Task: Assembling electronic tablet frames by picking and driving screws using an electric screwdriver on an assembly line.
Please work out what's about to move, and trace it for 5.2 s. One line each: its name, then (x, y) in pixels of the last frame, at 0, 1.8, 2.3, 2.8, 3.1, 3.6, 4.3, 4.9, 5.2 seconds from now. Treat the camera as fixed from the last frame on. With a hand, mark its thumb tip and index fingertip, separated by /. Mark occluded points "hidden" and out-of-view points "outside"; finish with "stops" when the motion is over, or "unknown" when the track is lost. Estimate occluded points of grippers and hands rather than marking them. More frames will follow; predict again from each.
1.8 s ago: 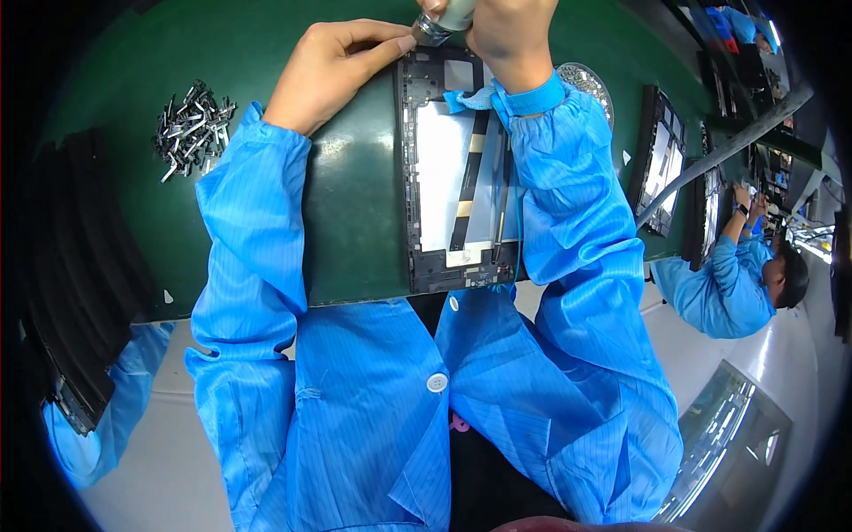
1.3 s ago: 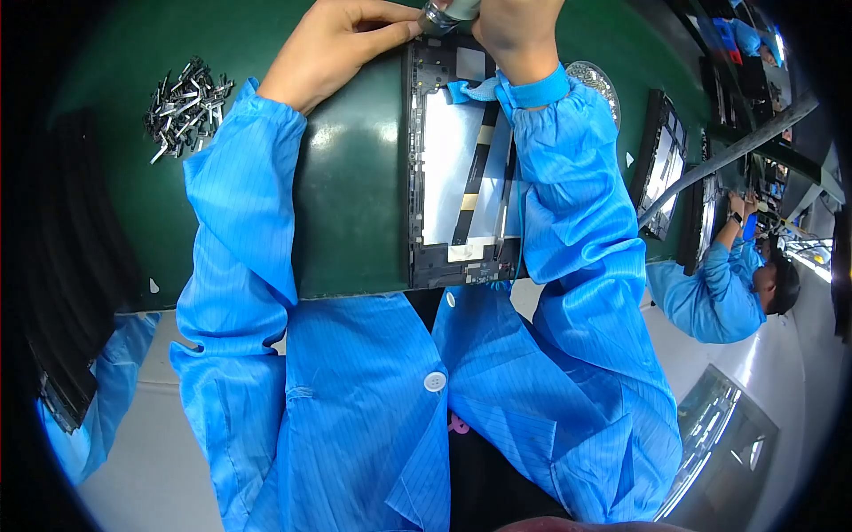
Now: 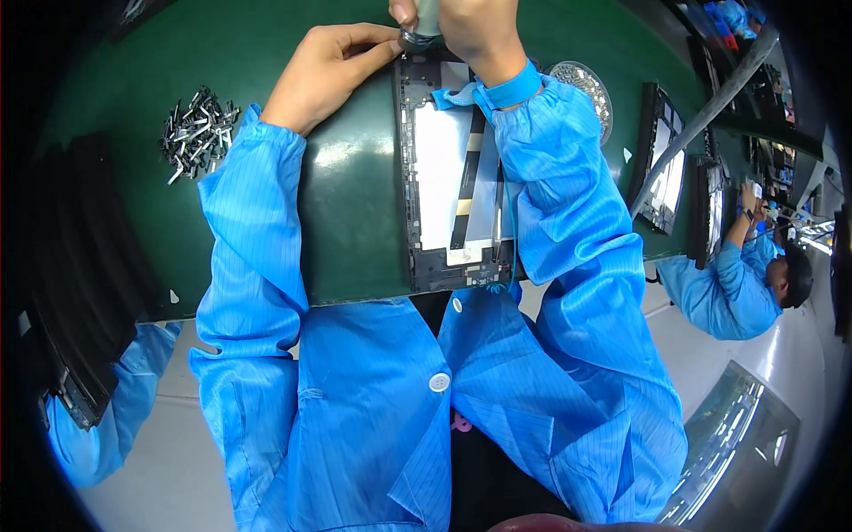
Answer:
pale green electric screwdriver: (426, 19) outside (454, 14) (439, 26) (434, 29) (436, 26) (418, 6) (411, 31) (441, 6)

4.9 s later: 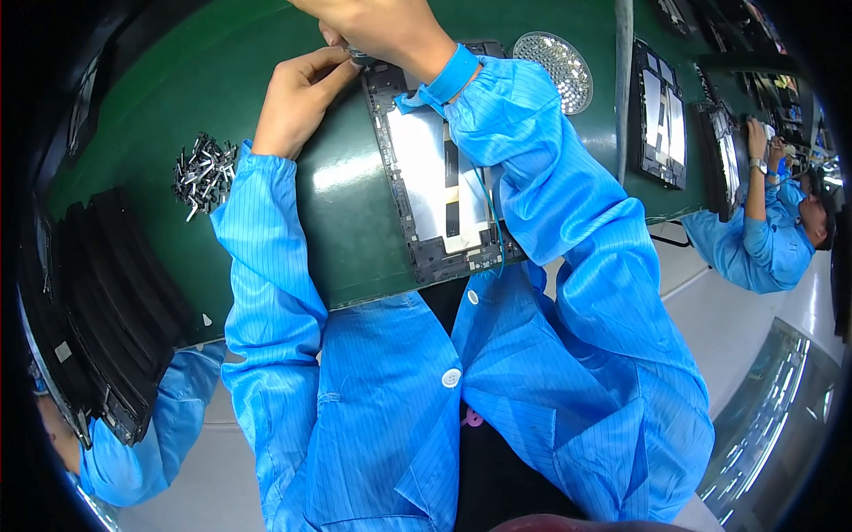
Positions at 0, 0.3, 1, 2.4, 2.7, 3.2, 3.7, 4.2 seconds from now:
pale green electric screwdriver: (357, 48) (373, 18) outside outside outside outside outside (365, 32)
left hand: (353, 66)/(355, 59) (359, 63)/(363, 54) (356, 66)/(361, 53) (334, 80)/(365, 69) (335, 83)/(365, 70) (338, 87)/(367, 66) (345, 87)/(362, 55) (355, 53)/(357, 48)

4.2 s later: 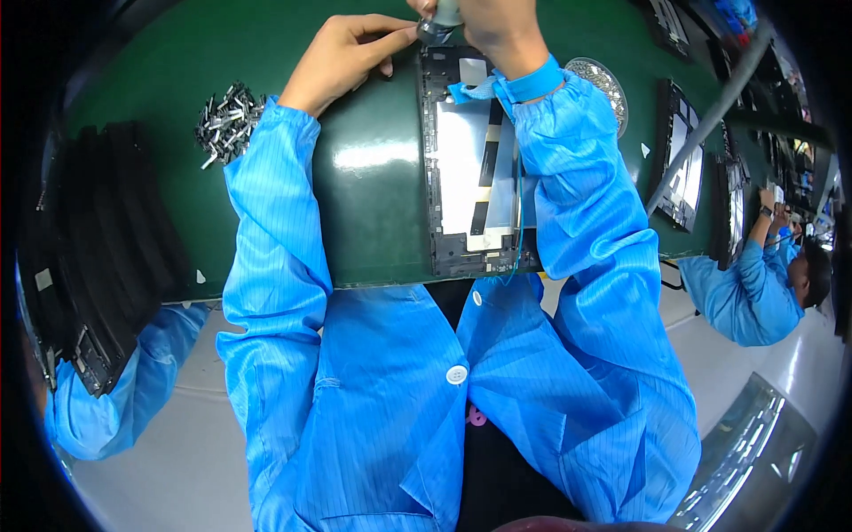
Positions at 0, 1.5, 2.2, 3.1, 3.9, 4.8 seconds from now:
pale green electric screwdriver: (445, 15) (444, 18) (440, 9) (640, 16) (739, 130) (739, 139)
black and silver tablet frame: (482, 164) (482, 164) (482, 164) (482, 164) (482, 164) (519, 121)
left hand: (415, 35)/(415, 31) (426, 38)/(430, 47) (420, 41)/(423, 39) (505, 72)/(513, 45) (571, 73)/(590, 64) (475, 122)/(439, 91)
right hand: outside outside outside outside (723, 93)/(719, 92) (713, 123)/(713, 114)

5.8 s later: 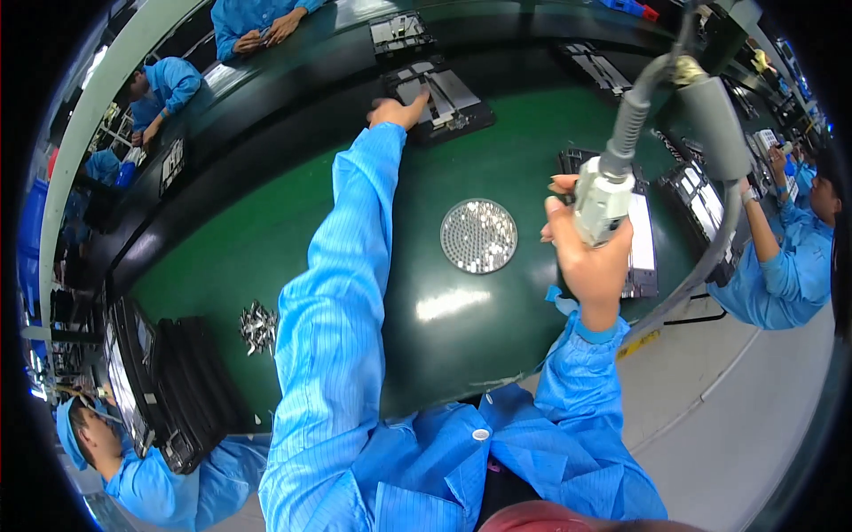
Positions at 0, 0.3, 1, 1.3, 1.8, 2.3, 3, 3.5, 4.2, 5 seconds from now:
pale green electric screwdriver: (600, 202) (491, 190) (551, 160) (539, 164) (492, 157) (492, 163) (502, 163) (581, 158) (538, 206) (507, 227)
black and silver tablet frame: (437, 100) (452, 97) (393, 321) (423, 326) stops
small metal bracket: hidden hidden hidden hidden hidden hidden (296, 343) (366, 251) (367, 252) (362, 259)
left hand: (432, 91)/(384, 99) (415, 80)/(389, 92) (367, 324)/(335, 290) (305, 324)/(288, 316) (292, 282)/(285, 276) (247, 305)/(247, 301) (295, 327)/(296, 323) (355, 250)/(355, 249) (354, 255)/(353, 249) (348, 260)/(351, 250)
right hand: (553, 203)/(563, 180) (475, 203)/(492, 175) (497, 182)/(497, 168) (495, 170)/(491, 159) (449, 173)/(445, 164) (449, 176)/(443, 167) (453, 176)/(452, 169) (536, 165)/(536, 157) (536, 157)/(531, 149) (494, 184)/(486, 185)

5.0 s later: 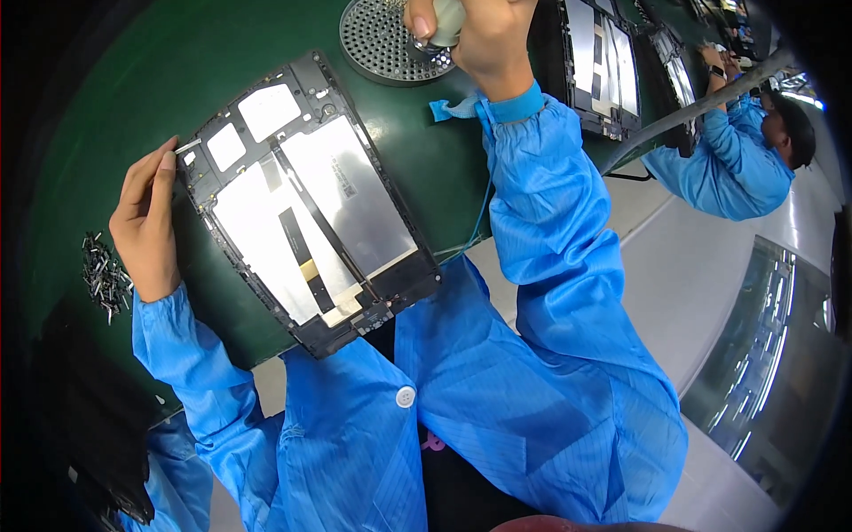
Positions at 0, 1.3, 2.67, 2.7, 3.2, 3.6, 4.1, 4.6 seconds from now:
pale green electric screwdriver: (446, 21) outside hidden (117, 29) hidden hidden hidden hidden
small metal bracket: (188, 146) (208, 125) hidden hidden hidden hidden hidden hidden
left hand: (168, 159)/(170, 142) (186, 147)/(183, 131) (193, 202)/(194, 181) (192, 202)/(194, 181) (201, 191)/(203, 187) (211, 182)/(201, 165) (179, 191)/(173, 177) (167, 187)/(183, 181)

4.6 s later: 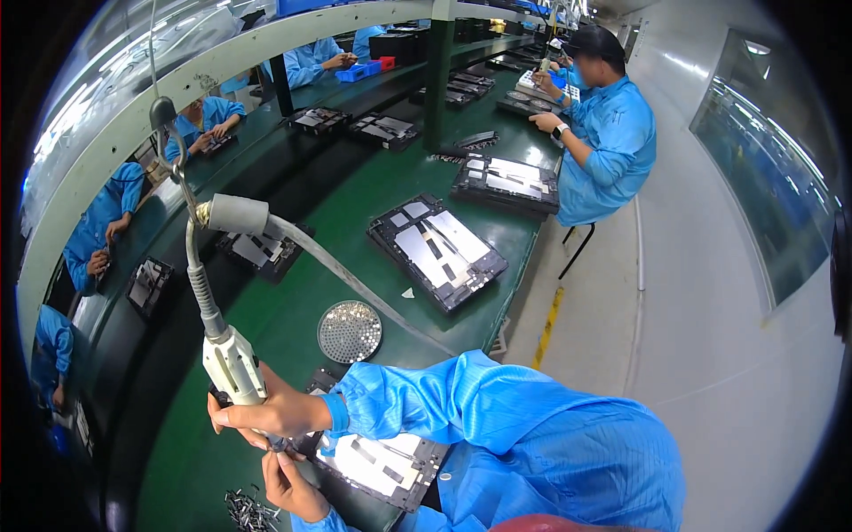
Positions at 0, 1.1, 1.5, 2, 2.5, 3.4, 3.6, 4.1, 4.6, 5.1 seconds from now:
pale green electric screwdriver: (237, 372) (243, 357) (258, 375) (257, 416) (274, 438) (268, 437) (266, 436) (264, 433) (231, 395) (303, 265)
black and silver tablet frame: (377, 452) (377, 452) (377, 452) (377, 452) (377, 452) (377, 452) (377, 452) (377, 452) (377, 452) (275, 431)
left hand: (280, 453)/(287, 450) (286, 450)/(296, 455) (286, 452)/(284, 432) (276, 429)/(277, 421) (282, 427)/(284, 421) (280, 432)/(280, 423) (281, 433)/(281, 425) (282, 431)/(283, 424) (300, 463)/(278, 456) (344, 457)/(299, 459)
right hand: (219, 417)/(221, 416) (221, 413)/(225, 416) (222, 391)/(221, 406) (209, 392)/(215, 402) (215, 410)/(218, 413) (218, 421)/(221, 422) (220, 423)/(223, 424) (220, 421)/(234, 428) (223, 431)/(231, 425) (278, 301)/(273, 292)

